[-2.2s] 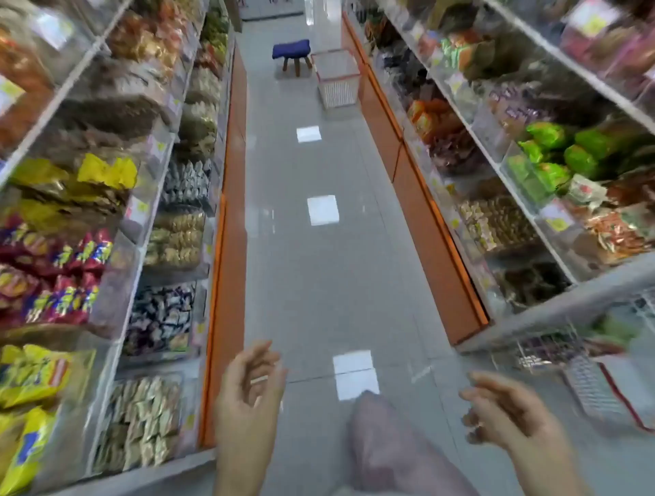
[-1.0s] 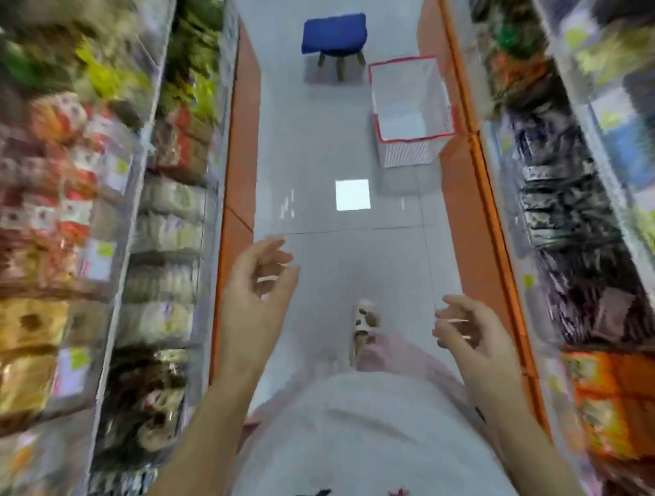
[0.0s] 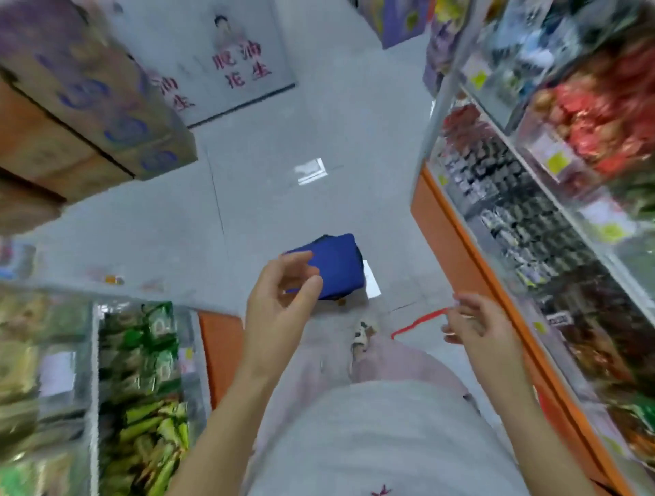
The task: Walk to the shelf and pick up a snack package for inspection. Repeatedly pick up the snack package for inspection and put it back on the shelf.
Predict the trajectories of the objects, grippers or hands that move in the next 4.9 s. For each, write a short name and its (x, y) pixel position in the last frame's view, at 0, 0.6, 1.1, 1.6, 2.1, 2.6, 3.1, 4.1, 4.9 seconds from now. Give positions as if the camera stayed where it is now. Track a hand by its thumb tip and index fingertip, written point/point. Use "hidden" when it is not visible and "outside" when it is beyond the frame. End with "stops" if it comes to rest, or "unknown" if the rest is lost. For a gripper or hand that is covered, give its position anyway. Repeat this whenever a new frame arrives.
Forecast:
silver and yellow cartoon snack bar: hidden hidden (446, 160) (446, 159) (440, 172) (429, 187) stops
left hand: (316, 277)/(316, 253) (416, 111)/(426, 103) (440, 173)/(457, 141) (436, 169)/(459, 136) (430, 174)/(442, 169) (410, 192)/(424, 188) (421, 195)/(430, 187) (432, 183)/(432, 185) (428, 174)/(430, 181)
right hand: (448, 309)/(450, 294) (442, 150)/(448, 142) (453, 164)/(457, 161) (448, 152)/(451, 154) (454, 174)/(449, 176) (447, 187)/(442, 186) (439, 181)/(438, 186) (443, 184)/(440, 189) (446, 188)/(438, 187)

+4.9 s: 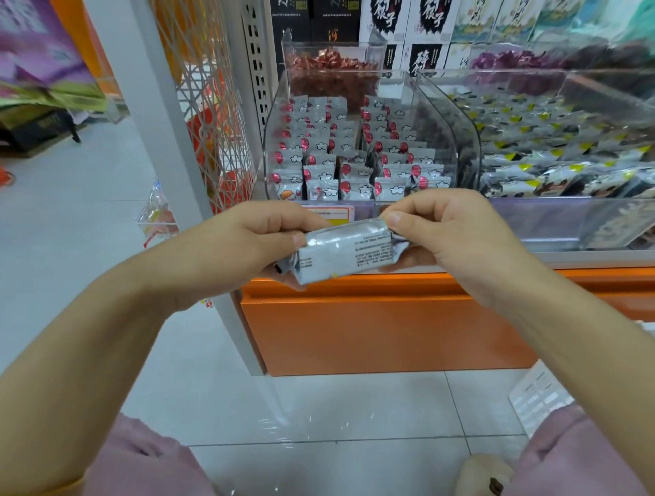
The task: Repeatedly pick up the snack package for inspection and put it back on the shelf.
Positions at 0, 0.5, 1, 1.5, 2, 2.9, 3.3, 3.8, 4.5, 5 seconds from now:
silver and yellow cartoon snack bar: (344, 252) (345, 182) (295, 176) (294, 193) stops
silver and yellow cartoon snack bar: hidden hidden hidden (285, 173) (302, 130) (363, 129) (381, 137) (374, 143) (361, 153) (348, 159)
left hand: (311, 234)/(345, 237) (299, 184)/(300, 166) (298, 216)/(267, 118) (297, 222)/(262, 124) (300, 200)/(282, 151) (290, 182)/(289, 168) (288, 182)/(284, 185) (287, 165)/(288, 157) (302, 145)/(310, 156) (294, 142)/(306, 137)
right hand: (384, 214)/(374, 229) (384, 157)/(375, 158) (281, 155)/(289, 164) (278, 164)/(285, 166) (318, 89)/(320, 98) (418, 100)/(412, 108) (438, 112)/(431, 121) (434, 120)/(423, 125) (424, 138)/(422, 162) (409, 149)/(397, 147)

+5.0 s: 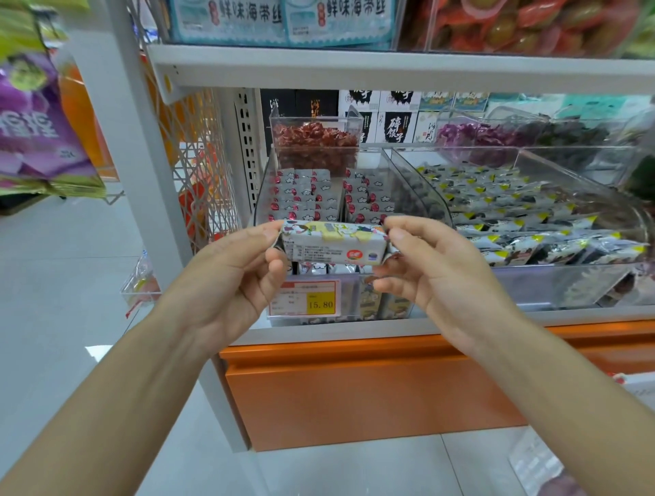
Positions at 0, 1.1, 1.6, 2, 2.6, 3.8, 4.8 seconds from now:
silver and yellow cartoon snack bar: (334, 243) (352, 237) (340, 244) (353, 259) (334, 225) (272, 248) (272, 248)
silver and yellow cartoon snack bar: hidden hidden hidden hidden hidden (273, 231) (344, 225)
left hand: (283, 227)/(294, 219) (294, 243)/(309, 231) (305, 247)/(315, 234) (334, 267)/(330, 208) (298, 230)/(314, 208) (289, 279)/(255, 191) (286, 224)/(306, 225)
right hand: (388, 231)/(378, 228) (406, 216)/(384, 227) (380, 253)/(370, 216) (374, 232)/(370, 241) (366, 234)/(368, 203) (266, 226)/(271, 226) (400, 202)/(390, 219)

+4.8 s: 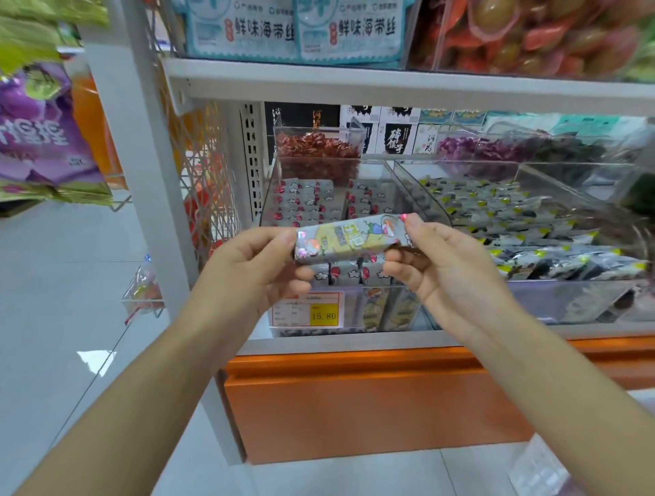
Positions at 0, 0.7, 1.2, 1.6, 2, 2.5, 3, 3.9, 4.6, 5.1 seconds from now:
silver and yellow cartoon snack bar: (351, 238) (349, 244) (357, 259) (351, 275) (339, 279) (348, 270) (348, 223) (274, 241) (274, 241) hidden
silver and yellow cartoon snack bar: hidden hidden hidden hidden hidden hidden hidden hidden (285, 198) (338, 241)
left hand: (292, 235)/(311, 236) (307, 252)/(316, 228) (322, 262)/(328, 221) (322, 258)/(318, 267) (305, 253)/(303, 273) (329, 274)/(326, 264) (302, 254)/(279, 205) (292, 274)/(263, 198) (288, 263)/(251, 186) (293, 234)/(306, 231)
right hand: (406, 215)/(395, 232) (391, 241)/(401, 238) (388, 239)/(380, 250) (374, 242)/(369, 257) (368, 251)/(359, 260) (379, 241)/(364, 255) (374, 217)/(382, 205) (292, 219)/(272, 226) (290, 160)/(290, 163) (389, 224)/(378, 233)

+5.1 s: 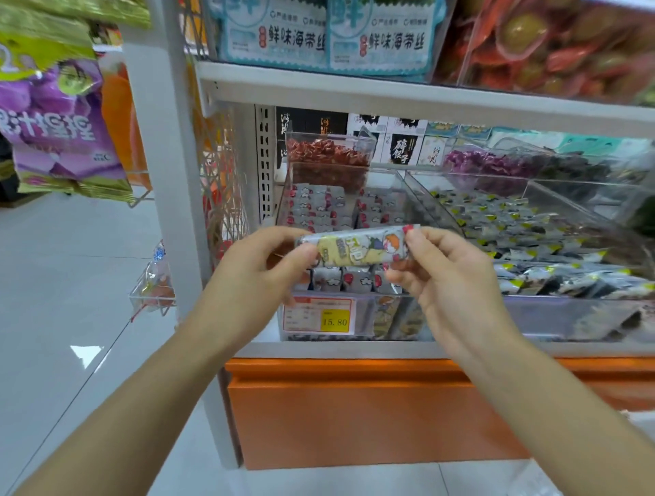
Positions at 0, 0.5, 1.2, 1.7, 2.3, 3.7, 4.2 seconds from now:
silver and yellow cartoon snack bar: (355, 248) (359, 254) (369, 253) (356, 243) (355, 240) (360, 286) (358, 262)
left hand: (311, 238)/(324, 236) (303, 243)/(320, 240) (324, 248)/(328, 240) (294, 233)/(297, 242) (307, 226)/(320, 237) (336, 262)/(329, 282) (335, 266)/(345, 242)
right hand: (406, 233)/(395, 241) (409, 245)/(400, 232) (411, 240)/(411, 258) (408, 238)/(392, 248) (409, 252)/(407, 204) (376, 256)/(378, 268) (386, 246)/(379, 241)

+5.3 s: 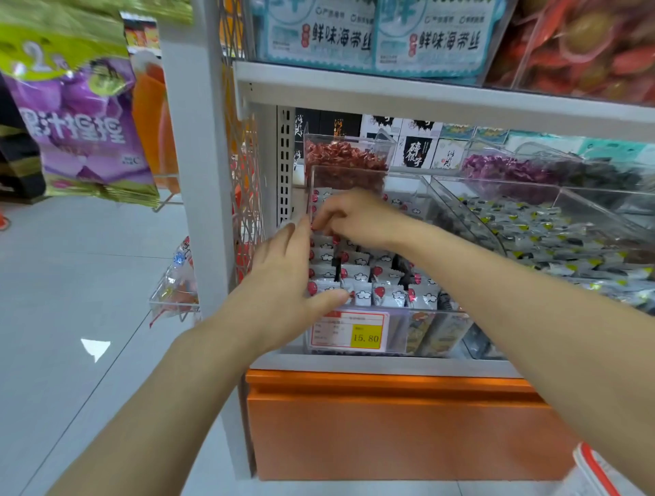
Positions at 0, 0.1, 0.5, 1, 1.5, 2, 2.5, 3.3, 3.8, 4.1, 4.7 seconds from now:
silver and yellow cartoon snack bar: hidden hidden hidden (322, 214) (383, 206) (406, 268) (389, 260) (420, 262) (417, 266) (417, 260) (406, 257)
left hand: (351, 289)/(309, 204) (351, 291)/(310, 203) (350, 290)/(311, 204) (346, 289)/(305, 203) (334, 245)/(311, 189) (350, 254)/(367, 264) (326, 247)/(340, 256) (375, 269)/(371, 253) (352, 252)/(354, 274) (363, 268)/(365, 261) (360, 265)/(370, 234)
right hand: (329, 222)/(312, 229) (335, 206)/(318, 208) (308, 225)/(314, 226) (311, 207)/(320, 216) (429, 173)/(424, 178) (459, 250)/(455, 264) (452, 255)/(440, 238) (464, 247)/(452, 245) (466, 250)/(456, 258) (469, 250)/(448, 251) (454, 260)/(448, 230)

